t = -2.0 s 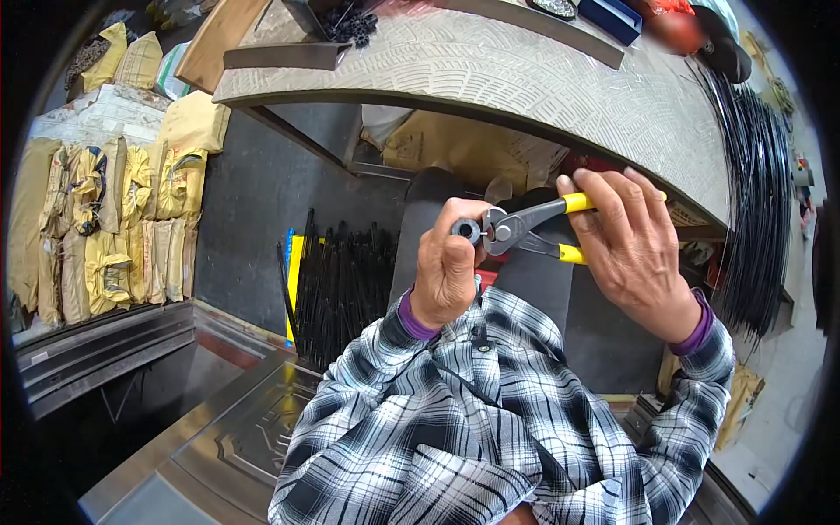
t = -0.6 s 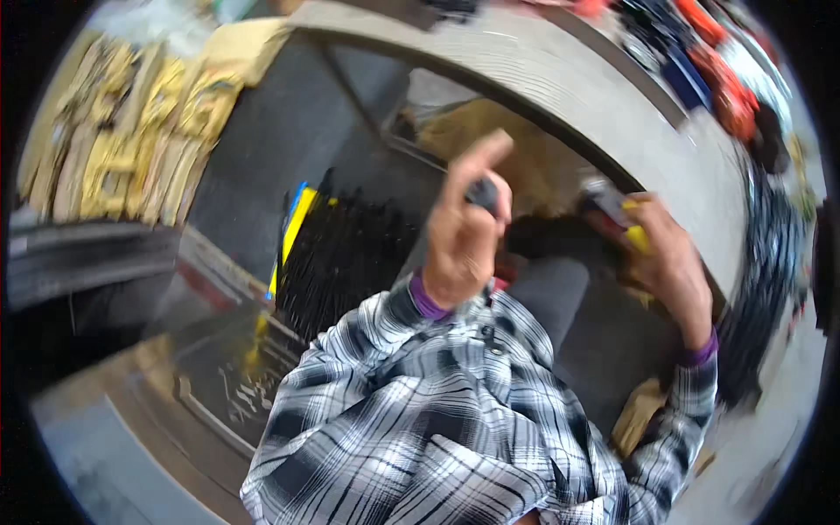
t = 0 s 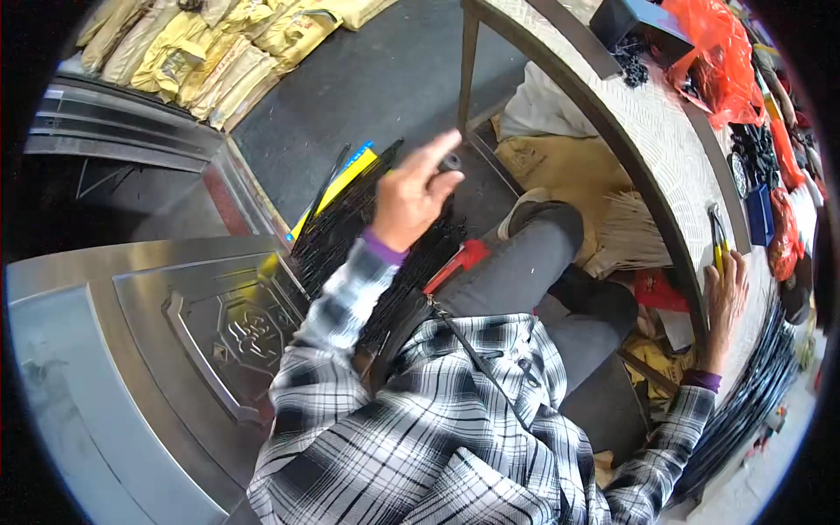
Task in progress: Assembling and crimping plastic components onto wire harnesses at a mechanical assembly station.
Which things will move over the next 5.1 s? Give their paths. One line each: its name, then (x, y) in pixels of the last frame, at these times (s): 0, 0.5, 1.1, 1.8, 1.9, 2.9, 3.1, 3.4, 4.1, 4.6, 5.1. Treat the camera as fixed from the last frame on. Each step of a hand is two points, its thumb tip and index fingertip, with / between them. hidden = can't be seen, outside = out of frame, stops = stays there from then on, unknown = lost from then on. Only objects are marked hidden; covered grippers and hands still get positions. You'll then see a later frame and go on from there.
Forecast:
yellow-handled cutting pliers: (718, 239) (732, 259) stops
bundle of thin black ribs: hidden hidden (745, 394) (753, 436) (756, 429) (816, 322) (815, 306) (786, 305) (778, 291) (784, 303) (786, 263)
left hand: (463, 174)/(454, 138) (445, 239)/(436, 224) (545, 302)/(547, 297) (555, 304)/(557, 299) (553, 300)/(555, 294) (707, 393)/(724, 379) (801, 349)/(800, 333) (808, 298)/(808, 305) (799, 273)/(779, 272) unknown
right hand: (717, 270)/(729, 254) (729, 323)/(743, 315) (738, 388)/(742, 392) (757, 431)/(747, 434) (756, 431)/(746, 433) (811, 315)/(804, 326) (795, 316)/(800, 315) (747, 334)/(749, 318) (780, 302)/(776, 283) (786, 298)/(777, 292) (747, 303)/(746, 286)

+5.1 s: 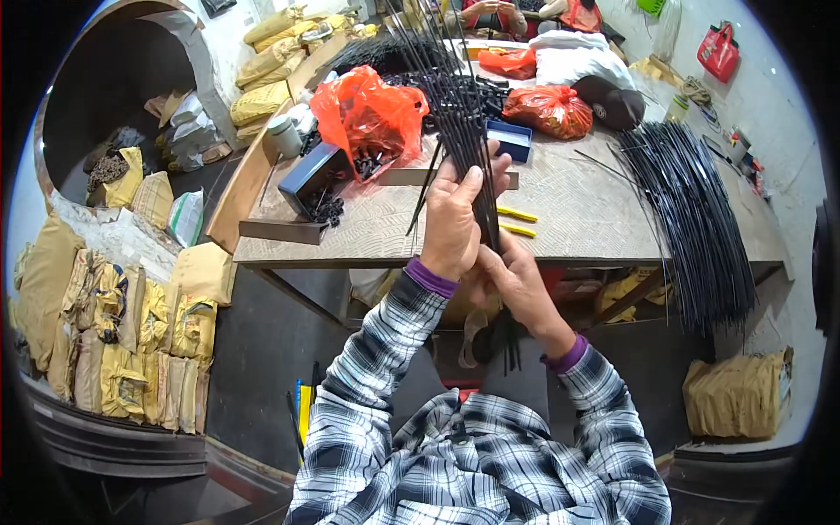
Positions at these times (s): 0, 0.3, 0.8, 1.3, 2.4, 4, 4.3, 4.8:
bundle of thin black ribs: (475, 177) (461, 186) (467, 191) (460, 188) (420, 173) (381, 242) (419, 254) (424, 244)
left hand: (475, 163)/(488, 147) (464, 153)/(484, 150) (470, 172)/(494, 169) (469, 172)/(493, 173) (450, 166)/(449, 148) (388, 249)/(397, 234) (443, 268)/(451, 259) (399, 258)/(411, 184)
right hand: (483, 244)/(476, 235) (476, 283)/(471, 272) (486, 199)/(472, 199) (487, 197)/(475, 199) (626, 127)/(624, 140) (423, 305)/(407, 316) (458, 303)/(437, 300) (430, 289)/(421, 286)

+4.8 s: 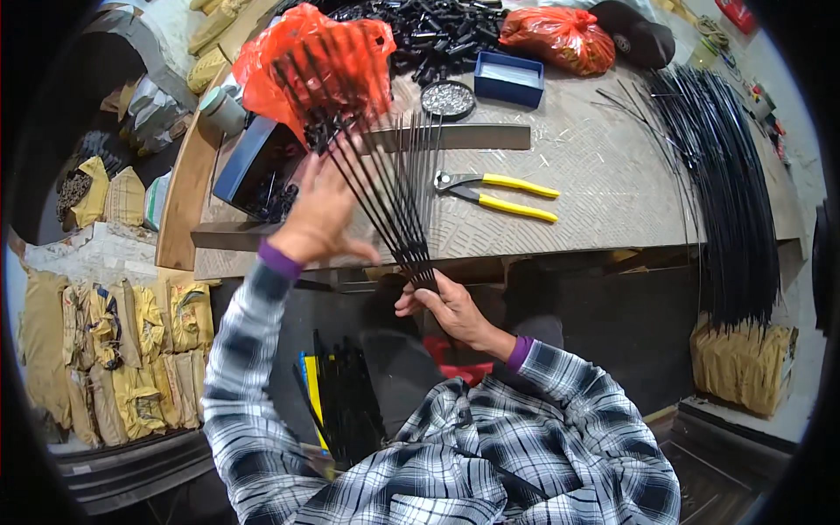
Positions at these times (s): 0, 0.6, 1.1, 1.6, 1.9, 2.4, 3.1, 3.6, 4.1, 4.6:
bundle of thin black ribs: (404, 230) (418, 227) (422, 228) (423, 231) (415, 234) (413, 235) (416, 237) (417, 237) (415, 248) (414, 259)
thin silver wire: hidden hidden hidden hidden (428, 119) (420, 115) (418, 116) (401, 115) hidden hidden
left hand: (374, 252)/(376, 155) (420, 250)/(432, 211) (420, 246)/(437, 207) (414, 255)/(432, 199) (433, 265)/(429, 196) (432, 264)/(428, 197) (416, 242)/(426, 196) (435, 270)/(426, 191) unknown
right hand: (418, 292)/(407, 288) (482, 306)/(465, 297) (511, 77)/(512, 71) (514, 70)/(517, 66) (444, 114)/(437, 110) (453, 114)/(441, 109) (454, 104)/(451, 94) (457, 79)/(450, 67) (517, 72)/(519, 68) (454, 105)/(445, 102)

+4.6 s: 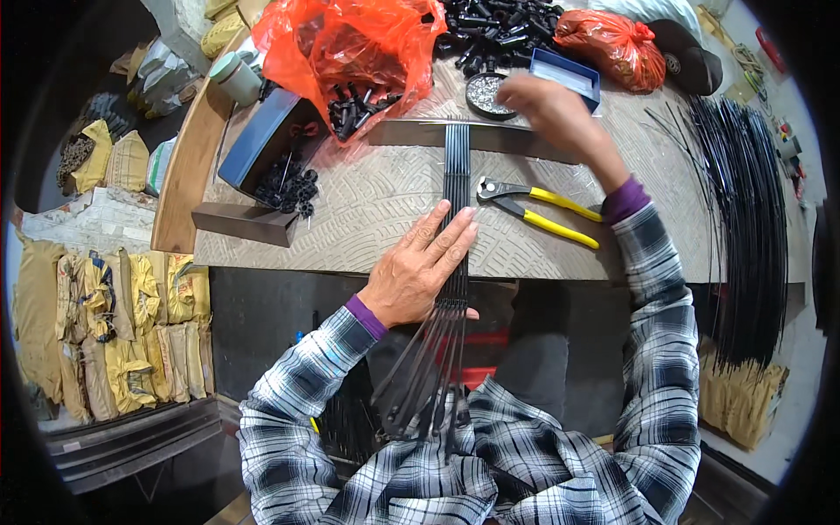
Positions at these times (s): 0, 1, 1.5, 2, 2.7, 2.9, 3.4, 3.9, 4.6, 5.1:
bundle of thin black ribs: (453, 269) (456, 268) (456, 272) (458, 273) (458, 271) (458, 257) (468, 227) (464, 301) (472, 297) (472, 294)
thin silver wire: hidden (453, 121) (450, 120) (452, 121) (459, 120) (471, 108) (471, 106) hidden hidden hidden
thin silver wire: hidden hidden hidden hidden hidden hidden hidden (540, 318) (543, 279) (524, 271)
left hand: (475, 312)/(473, 227) (477, 310)/(477, 228) (476, 310)/(478, 227) (477, 313)/(479, 228) (477, 310)/(479, 227) (477, 292)/(478, 220) (458, 251)/(483, 219) (512, 327)/(532, 220) (513, 308)/(532, 268) (504, 289)/(526, 258)
right hand: (513, 103)/(504, 98) (504, 113)/(490, 107) (503, 113)/(493, 112) (508, 114)/(500, 111) (503, 108)/(502, 103) (515, 82)/(508, 76) (581, 74)/(580, 73) (596, 301)/(577, 308) (577, 287)/(562, 294) (568, 290)/(547, 272)

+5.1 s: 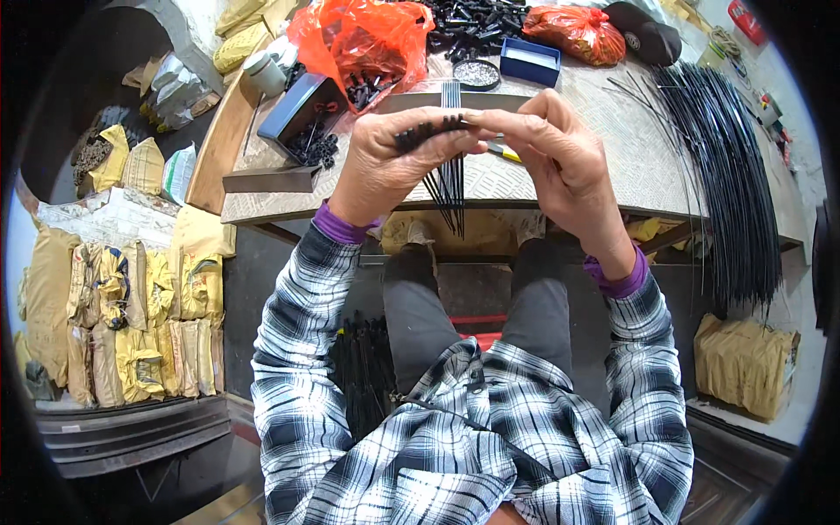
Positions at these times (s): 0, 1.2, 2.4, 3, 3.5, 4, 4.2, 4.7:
bundle of thin black ribs: (444, 147) (447, 153) (442, 154) (452, 172) (583, 302) (460, 229) (457, 248) (457, 262)
thin silver wire: hidden hidden hidden hidden (411, 238) (438, 211) (447, 202) (451, 239)
thin silver wire: hidden hidden hidden hidden hidden hidden (444, 196) (454, 231)
thin silver wire: (472, 122) (495, 129) (470, 130) hidden hidden hidden hidden hidden
left hand: (463, 137)/(475, 121) (474, 153)/(484, 130) (475, 176)/(479, 132) (470, 224)/(468, 168) (522, 267)/(511, 243) (462, 255)/(460, 247) (454, 284)/(462, 271) (474, 301)/(464, 294)
right hand: (510, 141)/(483, 114) (508, 132)/(497, 118) (501, 140)/(472, 114) (464, 180)/(455, 154) unknown

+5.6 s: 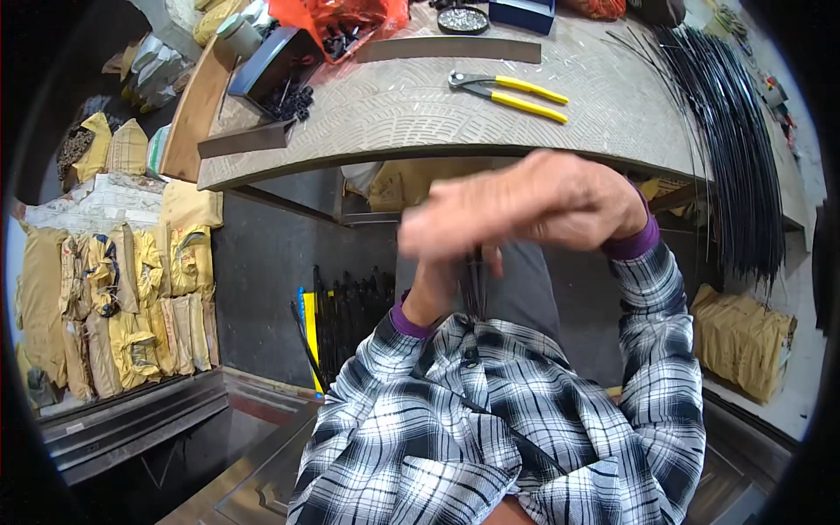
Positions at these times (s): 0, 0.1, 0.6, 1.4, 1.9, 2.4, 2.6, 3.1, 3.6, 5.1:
bundle of thin black ribs: (472, 276) (480, 299) (481, 296) (452, 269) (443, 272) (446, 279) (463, 286) (490, 309) stops
thin silver wire: (455, 203) (456, 205) (453, 196) (429, 183) (426, 185) (431, 185) (452, 181) (498, 207) (504, 217) (478, 223)
thin silver wire: (472, 195) (476, 198) (470, 184) (435, 174) (431, 176) (437, 175) (459, 171) (500, 198) (510, 205) (482, 213)
long black plastic sleeve: hidden hidden hidden outside (444, 4) (449, 28) (493, 104) (516, 156) (512, 172) (518, 243)
short black plastic hub: hidden hidden hidden hidden hidden (404, 47) (458, 118) (483, 168) (475, 193) (450, 207)
left hand: (448, 239)/(496, 233) (460, 213)/(490, 222) (482, 207)/(496, 198) (439, 193)/(452, 189) (435, 193)/(450, 189) (422, 194)/(443, 191) (432, 188)/(457, 193) (476, 222)/(481, 217) (487, 233)/(479, 217) (457, 234)/(443, 218)
right hand: (517, 217)/(463, 200) (510, 184)/(474, 159) (509, 184)/(512, 186) outside (393, 37)/(402, 39) (406, 36)/(405, 34) (457, 109)/(445, 100) (482, 156)/(469, 152) (474, 192)/(467, 186) (469, 250)/(467, 237)

